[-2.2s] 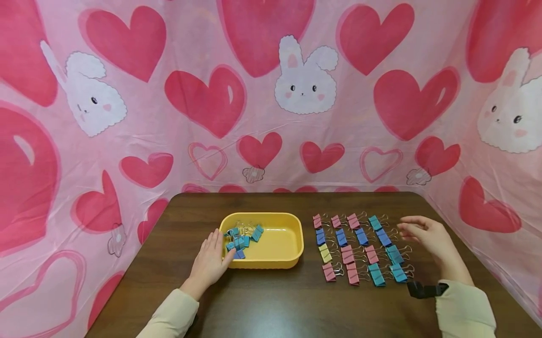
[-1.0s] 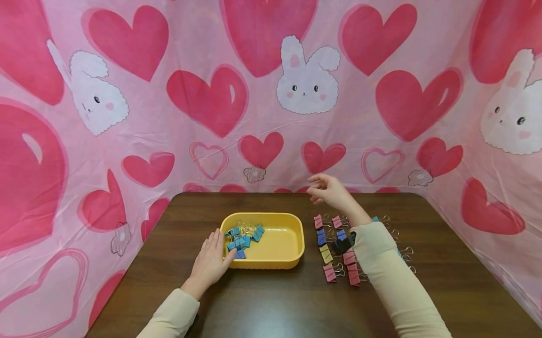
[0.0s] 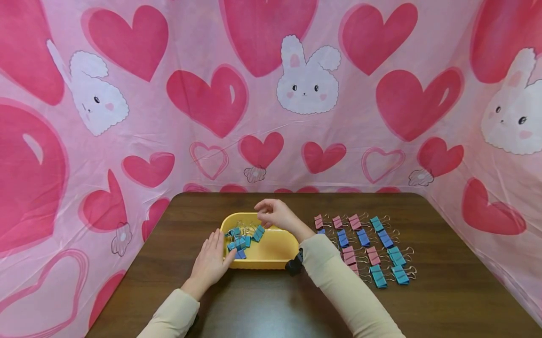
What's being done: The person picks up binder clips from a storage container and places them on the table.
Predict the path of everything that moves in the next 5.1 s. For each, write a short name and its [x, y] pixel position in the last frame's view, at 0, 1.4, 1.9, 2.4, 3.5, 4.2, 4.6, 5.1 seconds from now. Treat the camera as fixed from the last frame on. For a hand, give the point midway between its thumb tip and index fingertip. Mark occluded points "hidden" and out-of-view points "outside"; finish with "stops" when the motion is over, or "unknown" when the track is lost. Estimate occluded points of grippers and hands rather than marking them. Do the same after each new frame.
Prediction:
teal binder clip: [234, 245] [234, 246] [238, 244] [242, 236] [283, 214] [333, 198] [361, 197] [391, 209]
right hand: [255, 215] [236, 245] [240, 239] [247, 230] [293, 203] [347, 187] [381, 186] [411, 200]

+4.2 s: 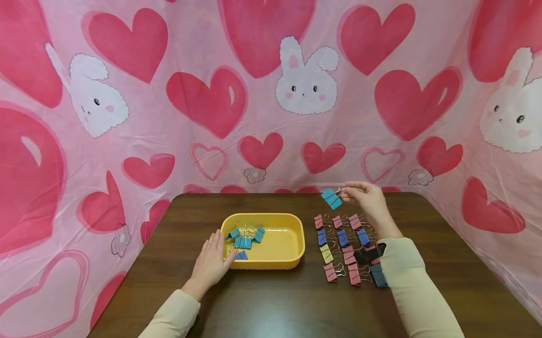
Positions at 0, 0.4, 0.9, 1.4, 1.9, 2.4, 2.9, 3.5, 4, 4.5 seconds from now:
teal binder clip: [332, 198] [361, 197] [391, 209] [407, 226] [408, 239] stops
right hand: [346, 187] [380, 186] [411, 200] [426, 217] [426, 233] [429, 234] [426, 208] [378, 176] [326, 173] [287, 187]

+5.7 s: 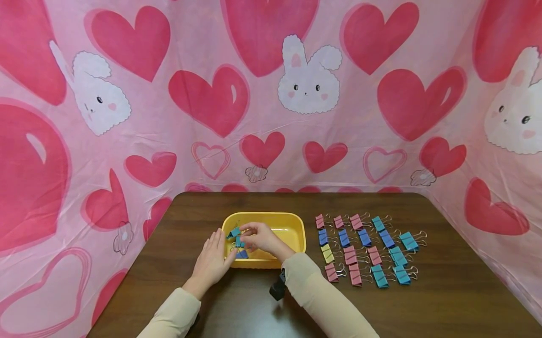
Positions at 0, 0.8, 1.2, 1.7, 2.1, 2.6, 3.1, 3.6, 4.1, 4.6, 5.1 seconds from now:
blue binder clip: [241, 254] [241, 254] [242, 255] [251, 248] [263, 238] [280, 226] [300, 215] [323, 205] [352, 204] [387, 212] [410, 230]
right hand: [238, 237] [234, 251] [240, 249] [250, 237] [264, 227] [283, 214] [306, 204] [332, 194] [364, 193] [404, 206] [428, 226]

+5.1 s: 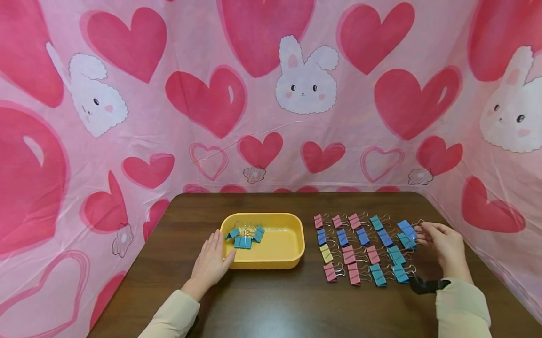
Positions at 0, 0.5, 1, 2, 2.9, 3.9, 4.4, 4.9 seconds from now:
blue binder clip: [407, 229] [418, 248] [417, 256] stops
right hand: [426, 225] [435, 243] [433, 253] [411, 198] [324, 180] [264, 202] [253, 215] [252, 222]

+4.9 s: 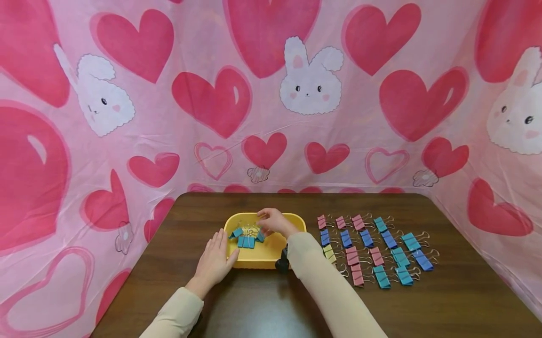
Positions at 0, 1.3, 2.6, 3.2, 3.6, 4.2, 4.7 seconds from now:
teal binder clip: [261, 236] [264, 241] [287, 221] [315, 216] [344, 212] [385, 219] [416, 239]
right hand: [255, 222] [260, 232] [292, 211] [324, 205] [357, 202] [402, 212] [437, 234]

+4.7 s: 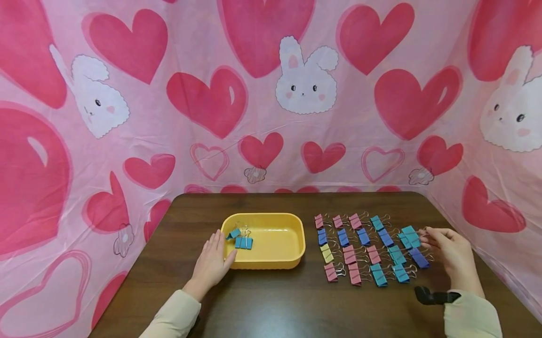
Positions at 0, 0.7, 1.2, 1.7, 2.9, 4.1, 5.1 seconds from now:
teal binder clip: [412, 237] [447, 254] [444, 255] stops
right hand: [432, 232] [467, 249] unknown

